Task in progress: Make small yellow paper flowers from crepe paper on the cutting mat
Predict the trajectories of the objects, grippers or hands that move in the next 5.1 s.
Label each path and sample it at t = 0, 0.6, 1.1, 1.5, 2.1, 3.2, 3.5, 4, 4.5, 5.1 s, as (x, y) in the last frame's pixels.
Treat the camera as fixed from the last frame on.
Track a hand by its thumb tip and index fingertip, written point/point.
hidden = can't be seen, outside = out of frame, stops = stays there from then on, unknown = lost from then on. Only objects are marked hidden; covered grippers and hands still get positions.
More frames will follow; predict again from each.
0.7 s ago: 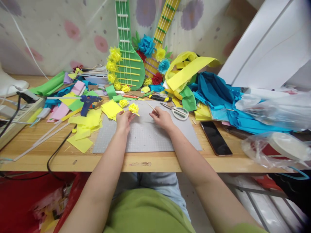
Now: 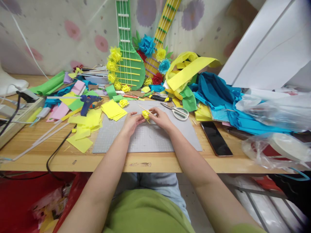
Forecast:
small yellow paper flower: (146, 115) (149, 110) (151, 109) (149, 110) (148, 110) (150, 113) (149, 114) (149, 114) (149, 114) (148, 111)
thin wooden skewer: (153, 113) (151, 107) (153, 107) (153, 110) (153, 110) (153, 107) stops
left hand: (143, 115)/(137, 112) (147, 117)/(144, 113) (147, 116)/(143, 113) (148, 114)/(144, 113) (145, 114)/(141, 112) (145, 114)/(141, 110) stops
right hand: (149, 115)/(149, 112) (152, 111)/(154, 107) (153, 111)/(155, 107) (151, 112)/(153, 107) (150, 112)/(153, 108) (152, 110)/(155, 117) (151, 111)/(155, 117) (151, 111)/(155, 117) (151, 111)/(154, 118) (150, 112)/(152, 113)

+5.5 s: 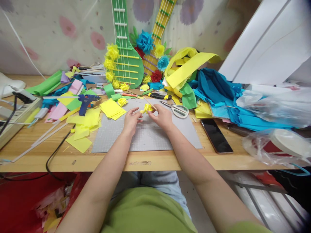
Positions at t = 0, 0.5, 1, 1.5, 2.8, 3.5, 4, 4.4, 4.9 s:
small yellow paper flower: (147, 108) (146, 108) (144, 106) (143, 102) (146, 101) (144, 101) (141, 106) (143, 102) (141, 98)
thin wooden skewer: (153, 106) (150, 107) (149, 105) (147, 108) (147, 108) (142, 110) (142, 110) (143, 108) (145, 108)
left hand: (142, 112)/(139, 108) (143, 111)/(141, 111) (141, 111)/(138, 109) (141, 108)/(132, 109) (146, 110)/(138, 104) (142, 107)/(135, 105) (140, 107)/(133, 105) (141, 107)/(134, 106) (139, 103)/(130, 105)
right hand: (149, 111)/(150, 109) (148, 112)/(148, 107) (146, 111)/(148, 105) (149, 109)/(150, 111) (150, 109)/(151, 111) (145, 111)/(145, 114) (144, 110)/(145, 114) (145, 110)/(146, 114) (147, 109)/(147, 109)

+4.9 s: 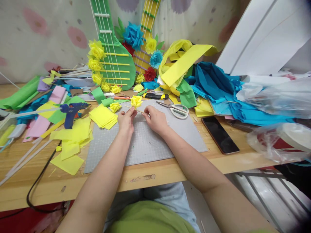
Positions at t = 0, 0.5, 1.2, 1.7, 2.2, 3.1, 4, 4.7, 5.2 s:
small yellow paper flower: (136, 102) (134, 103) (136, 106) (137, 108) (136, 107) (134, 112) stops
thin wooden skewer: (141, 112) (139, 112) (142, 112) (142, 114) (141, 113) (140, 117) stops
left hand: (134, 107)/(124, 111) (134, 105)/(127, 112) (136, 111)/(127, 110) (136, 112)/(128, 111) (135, 111)/(126, 111) (132, 114)/(121, 113) stops
right hand: (143, 114)/(144, 113) (142, 113)/(143, 115) (145, 114)/(145, 115) (146, 114)/(145, 116) (144, 116)/(144, 115) (142, 118)/(142, 119) stops

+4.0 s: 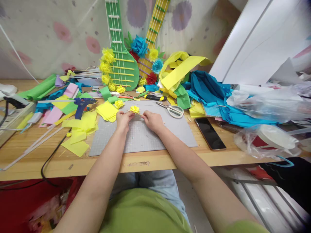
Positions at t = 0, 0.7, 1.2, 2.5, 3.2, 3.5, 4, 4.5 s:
small yellow paper flower: (135, 109) (134, 109) (135, 109) (133, 110) (121, 106) (128, 111) (135, 108) (134, 104)
thin wooden skewer: (139, 115) (139, 114) (139, 114) (139, 115) (146, 108) (151, 108) (156, 103) (157, 103)
left hand: (132, 112)/(123, 112) (135, 113)/(125, 111) (134, 111)/(125, 110) (130, 105)/(127, 109) (116, 103)/(120, 105) (128, 107)/(123, 106) (134, 111)/(135, 103) (135, 109)/(134, 99)
right hand: (142, 116)/(143, 116) (141, 116)/(142, 117) (141, 115)/(143, 117) (144, 118)/(143, 117) (155, 112)/(154, 112) (155, 112)/(154, 112) (158, 109)/(157, 109) (157, 109)/(157, 110)

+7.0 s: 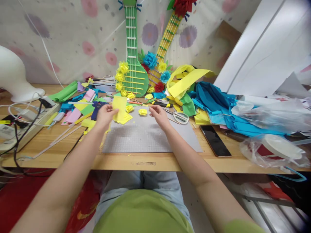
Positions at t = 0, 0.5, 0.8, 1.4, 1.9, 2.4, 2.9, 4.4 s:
yellow crepe paper piece: (119, 107) (144, 118) (143, 119) (145, 117) (145, 119) (148, 118) (147, 119) (146, 123)
left hand: (120, 110)/(115, 108) (144, 118)/(141, 118) (143, 118)/(141, 119) (141, 117)/(139, 119) (143, 119)/(142, 119) (144, 121)/(141, 119) (145, 125)/(143, 121) (144, 119)/(140, 118)
right hand: (150, 108)/(150, 109) (146, 118)/(147, 117) (146, 119)/(147, 118) (151, 117)/(152, 116) (146, 119)/(148, 115) (149, 118)/(151, 117) (149, 117)/(151, 117) (145, 119)/(148, 119)

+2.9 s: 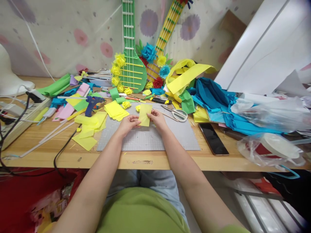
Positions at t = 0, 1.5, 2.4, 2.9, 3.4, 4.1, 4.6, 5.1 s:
yellow crepe paper piece: (144, 116) (143, 120) (145, 118) (145, 118) (146, 119) (145, 119) (146, 119) (148, 122)
left hand: (142, 122)/(140, 118) (141, 115)/(137, 114) (148, 121)/(143, 118) (149, 124)/(144, 121) (149, 125)/(144, 120) (149, 123)/(145, 120) (149, 124)/(146, 118) (150, 127)/(148, 123)
right hand: (146, 113)/(149, 114) (143, 116)/(145, 115) (145, 114)/(150, 109) (146, 114)/(151, 109) (147, 113)/(151, 109) (143, 115)/(148, 111) (142, 118)/(147, 112) (148, 112)/(153, 109)

